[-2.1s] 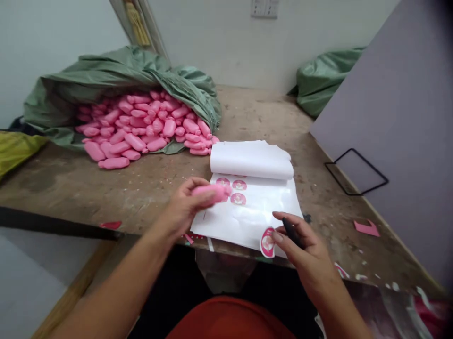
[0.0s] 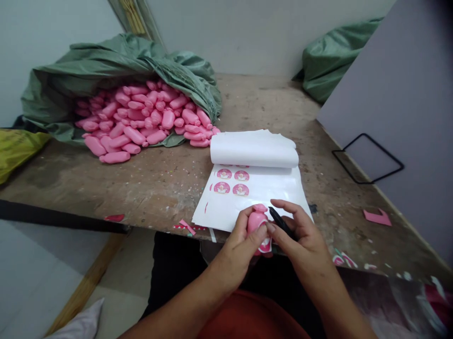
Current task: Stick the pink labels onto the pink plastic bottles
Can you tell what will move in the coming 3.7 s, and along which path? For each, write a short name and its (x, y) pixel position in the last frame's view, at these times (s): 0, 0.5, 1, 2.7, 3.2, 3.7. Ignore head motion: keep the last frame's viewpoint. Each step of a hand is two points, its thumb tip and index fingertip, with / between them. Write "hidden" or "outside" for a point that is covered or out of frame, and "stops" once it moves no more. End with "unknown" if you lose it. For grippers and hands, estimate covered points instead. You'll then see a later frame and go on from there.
pink plastic bottle: (258, 229) (257, 231) (260, 256) hidden hidden hidden
pink oval label: (264, 239) (259, 233) (259, 264) hidden hidden hidden
black pen-like tool: (282, 224) (290, 223) (299, 222) (307, 184) (296, 193) (291, 115)
white sheet with a few round pink labels: (249, 197) (249, 197) (249, 197) (252, 181) (248, 178) (249, 136)
left hand: (264, 225)/(266, 208) (273, 241)/(268, 210) (265, 268)/(276, 246) (201, 190)/(206, 178) (215, 179)/(216, 182) (236, 176)/(250, 164)
right hand: (269, 223)/(271, 203) (271, 223)/(272, 215) (286, 219)/(286, 216) (294, 187)/(292, 184) (292, 197)/(296, 198) (290, 119)/(292, 119)

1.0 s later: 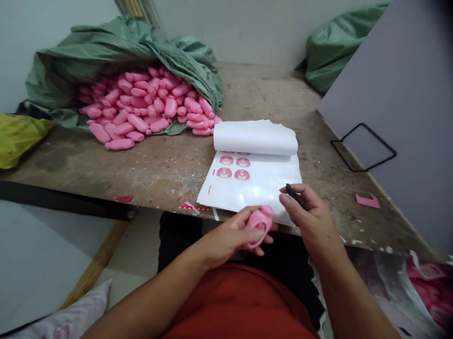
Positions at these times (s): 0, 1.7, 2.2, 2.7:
black pen-like tool: (295, 197) (304, 166) (294, 175) (292, 102)
white sheet with a few round pink labels: (250, 184) (252, 163) (250, 160) (252, 121)
left hand: (264, 235)/(274, 219) (205, 171)/(210, 161) (219, 161)/(219, 165) (238, 160)/(251, 149)
right hand: (284, 194)/(284, 193) (292, 169)/(290, 167) (290, 178)/(293, 179) (290, 106)/(293, 106)

